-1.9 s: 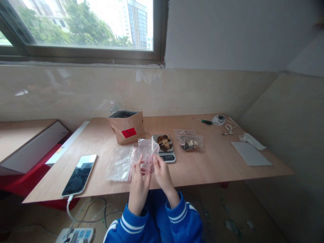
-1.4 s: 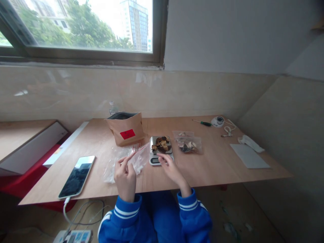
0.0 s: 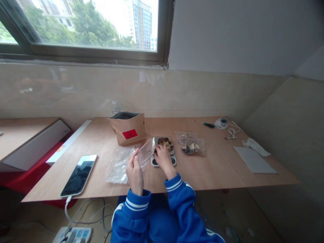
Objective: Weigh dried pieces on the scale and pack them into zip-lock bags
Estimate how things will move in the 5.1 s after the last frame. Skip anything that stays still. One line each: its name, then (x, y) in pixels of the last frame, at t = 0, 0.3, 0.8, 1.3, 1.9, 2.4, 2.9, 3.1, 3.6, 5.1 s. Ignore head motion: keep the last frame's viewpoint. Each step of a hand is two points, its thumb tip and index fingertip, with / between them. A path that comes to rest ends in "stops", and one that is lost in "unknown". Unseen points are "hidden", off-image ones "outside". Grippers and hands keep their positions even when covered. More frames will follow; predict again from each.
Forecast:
clear zip-lock bag: (146, 153) (146, 153) (143, 155) (148, 153) (154, 150) (152, 152) (152, 152) (151, 152) (151, 152) (149, 157)
small brown dried piece: (157, 146) (159, 144) (147, 152) (149, 153) (151, 155) hidden hidden hidden hidden hidden
dark dried slice: hidden hidden (168, 142) (167, 139) (159, 138) hidden hidden hidden hidden hidden
curled dark brown dried piece: hidden hidden hidden (161, 142) (161, 142) (161, 141) (164, 133) (157, 141) (151, 152) (151, 157)
right hand: (156, 152)/(153, 149) (160, 146)/(157, 141) (168, 142)/(165, 138) (169, 138)/(166, 136) (164, 135)/(160, 133) (160, 146)/(159, 142) (163, 135)/(162, 136) (160, 139)/(158, 143) (167, 144)/(165, 142) (165, 141)/(165, 139)

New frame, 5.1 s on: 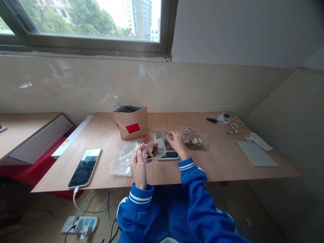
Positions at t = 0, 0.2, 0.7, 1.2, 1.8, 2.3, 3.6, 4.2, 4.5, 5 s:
clear zip-lock bag: (153, 151) (153, 150) (153, 152) (160, 147) (160, 157) (160, 157) (166, 161) (163, 161) (160, 163) (158, 164)
small dark dried piece: (168, 138) (162, 132) hidden hidden hidden hidden hidden hidden hidden hidden
left hand: (140, 150)/(144, 145) (140, 149)/(144, 144) (139, 148)/(143, 144) (146, 150)/(149, 142) (143, 148)/(145, 153) (145, 149)/(144, 152) (151, 156)/(152, 156) (147, 157)/(148, 157) (149, 157)/(149, 156) (149, 159)/(149, 159)
right hand: (168, 136)/(167, 134) (166, 132)/(163, 131) (166, 143)/(162, 137) (177, 138)/(173, 143) (189, 144)/(176, 158) (176, 149)/(174, 148) (182, 154)/(181, 153) (180, 154)/(178, 154) (166, 155)/(168, 145) (153, 156)/(153, 159)

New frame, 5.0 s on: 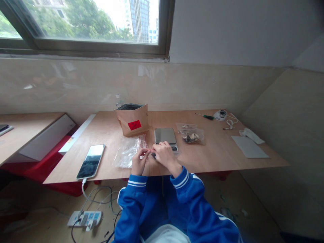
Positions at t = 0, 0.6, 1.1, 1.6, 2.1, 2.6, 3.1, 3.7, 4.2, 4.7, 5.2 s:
clear zip-lock bag: (159, 155) (157, 156) (159, 156) (160, 155) (163, 156) (168, 155) (196, 138) stops
brown paper pouch with red label: (133, 120) (133, 120) (133, 120) (133, 120) (133, 120) (133, 120) (133, 120) (135, 120) (141, 132) stops
left hand: (150, 152)/(150, 152) (148, 152)/(149, 152) (150, 151)/(150, 151) (150, 151)/(151, 152) (150, 152)/(150, 153) (155, 150)/(159, 152) (142, 147)/(146, 149) (128, 109)/(123, 104) (134, 133)/(133, 131) (140, 140)/(140, 137) (141, 135)/(140, 132)
right hand: (153, 150)/(154, 152) (154, 151)/(155, 153) (159, 150)/(160, 152) (163, 151)/(163, 153) (171, 151)/(170, 154) (182, 147)/(181, 150) (205, 138)/(215, 135) (175, 143)/(177, 132) (144, 145)/(140, 142) unknown

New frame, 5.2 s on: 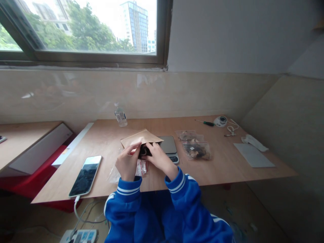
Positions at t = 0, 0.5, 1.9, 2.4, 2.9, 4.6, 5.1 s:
bunch of dark brown dried pieces: (144, 151) (170, 142) (167, 140) stops
bunch of pale and brown dried pieces: hidden hidden hidden hidden (143, 149) (163, 144) (163, 144)
left hand: (139, 146)/(139, 143) (138, 139)/(136, 137) (140, 141)/(139, 139) (140, 143)/(140, 140) (138, 146)/(140, 142) (133, 138)/(133, 136) (134, 144)/(133, 142)
right hand: (143, 156)/(142, 148) (168, 144)/(169, 140) unknown

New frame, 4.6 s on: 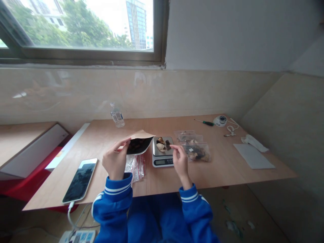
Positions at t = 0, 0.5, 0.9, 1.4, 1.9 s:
left hand: (128, 142)/(128, 139) (129, 147)/(129, 146) (130, 149)/(129, 147) stops
right hand: (175, 150)/(169, 147) (131, 152)/(128, 152) unknown

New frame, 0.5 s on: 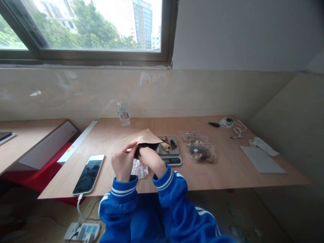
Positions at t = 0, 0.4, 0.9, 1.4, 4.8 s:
left hand: (135, 145)/(135, 143) (136, 147)/(135, 145) (137, 148)/(135, 145) (138, 148)/(137, 146) (137, 151)/(137, 149)

